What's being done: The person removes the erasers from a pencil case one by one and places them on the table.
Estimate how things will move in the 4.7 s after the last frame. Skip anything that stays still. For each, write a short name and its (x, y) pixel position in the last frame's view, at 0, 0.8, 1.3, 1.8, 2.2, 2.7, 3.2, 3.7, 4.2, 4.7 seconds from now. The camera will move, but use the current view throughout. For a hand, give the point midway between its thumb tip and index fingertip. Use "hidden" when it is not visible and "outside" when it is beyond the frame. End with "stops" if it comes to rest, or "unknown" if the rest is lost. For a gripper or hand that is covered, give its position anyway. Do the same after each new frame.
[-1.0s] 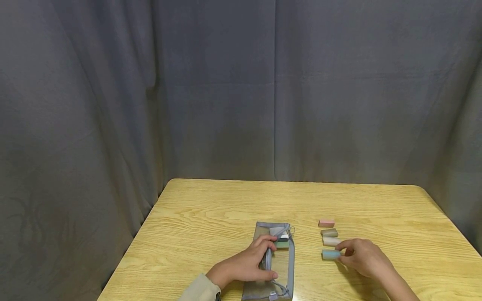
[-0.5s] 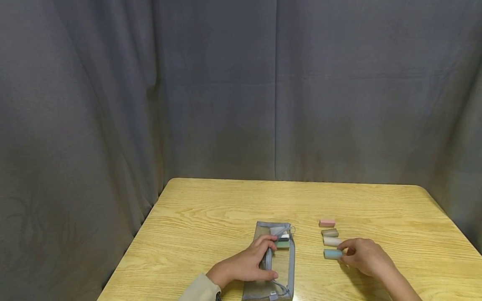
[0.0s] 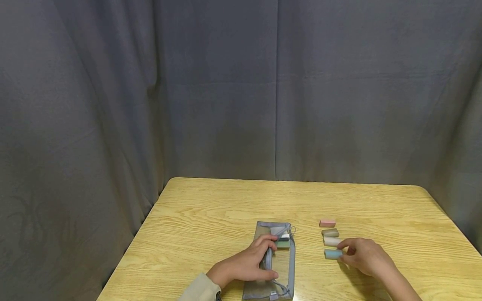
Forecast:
right hand: (334, 246) (322, 242) (310, 240) (297, 239) (290, 239) (288, 241) (287, 242) (287, 243) (289, 242) (294, 241)

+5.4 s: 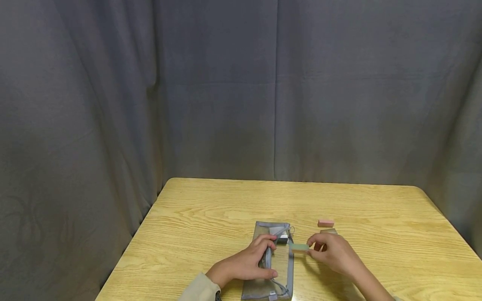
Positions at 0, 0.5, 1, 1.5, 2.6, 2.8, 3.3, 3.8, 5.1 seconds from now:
green eraser: (300, 247) (310, 251) (318, 255) (323, 259) (332, 261) (332, 262) (334, 264) (334, 267) hidden
right hand: (304, 244) (313, 249) (320, 252) (326, 257) (334, 258) (335, 258) (337, 261) (337, 262) (300, 241)

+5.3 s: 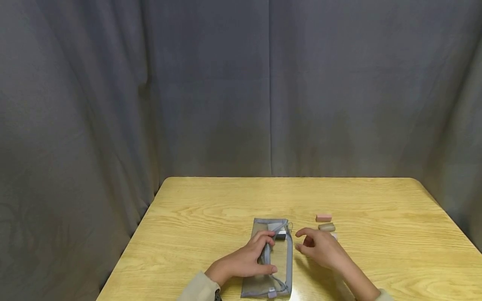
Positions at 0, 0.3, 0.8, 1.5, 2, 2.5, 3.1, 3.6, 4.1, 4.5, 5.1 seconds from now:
thin white eraser: (282, 232) (282, 232) (282, 232) (282, 232) (282, 234) (282, 235) (283, 238) (283, 239) (282, 238) (283, 237) (291, 237)

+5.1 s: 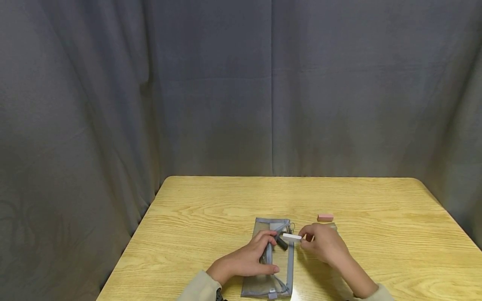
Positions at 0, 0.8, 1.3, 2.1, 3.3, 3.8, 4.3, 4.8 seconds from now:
thin white eraser: (292, 237) (309, 242) (318, 248) (330, 265) (337, 275) stops
right hand: (299, 235) (314, 241) (323, 247) (335, 261) (340, 268) (333, 257) (315, 248) (297, 241)

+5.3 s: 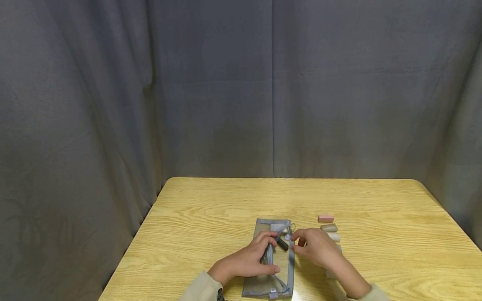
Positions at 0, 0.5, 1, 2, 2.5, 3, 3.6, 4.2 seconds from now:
black eraser: (282, 244) (282, 244) (283, 243) (282, 243) (287, 242) (297, 240) (315, 234) (329, 231)
right hand: (290, 240) (285, 240) (283, 242) (285, 242) (291, 239) (299, 236) (316, 230) (329, 226)

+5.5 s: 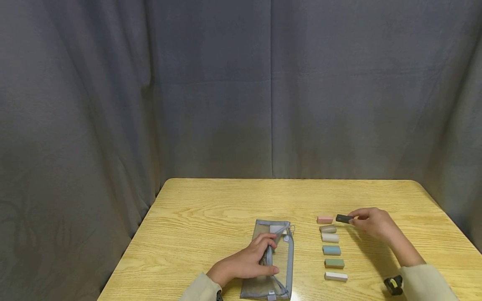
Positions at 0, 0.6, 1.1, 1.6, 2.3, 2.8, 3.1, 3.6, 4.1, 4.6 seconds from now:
right hand: (344, 214) (347, 216) (345, 212) (329, 211) (301, 223) (289, 228) (286, 232) stops

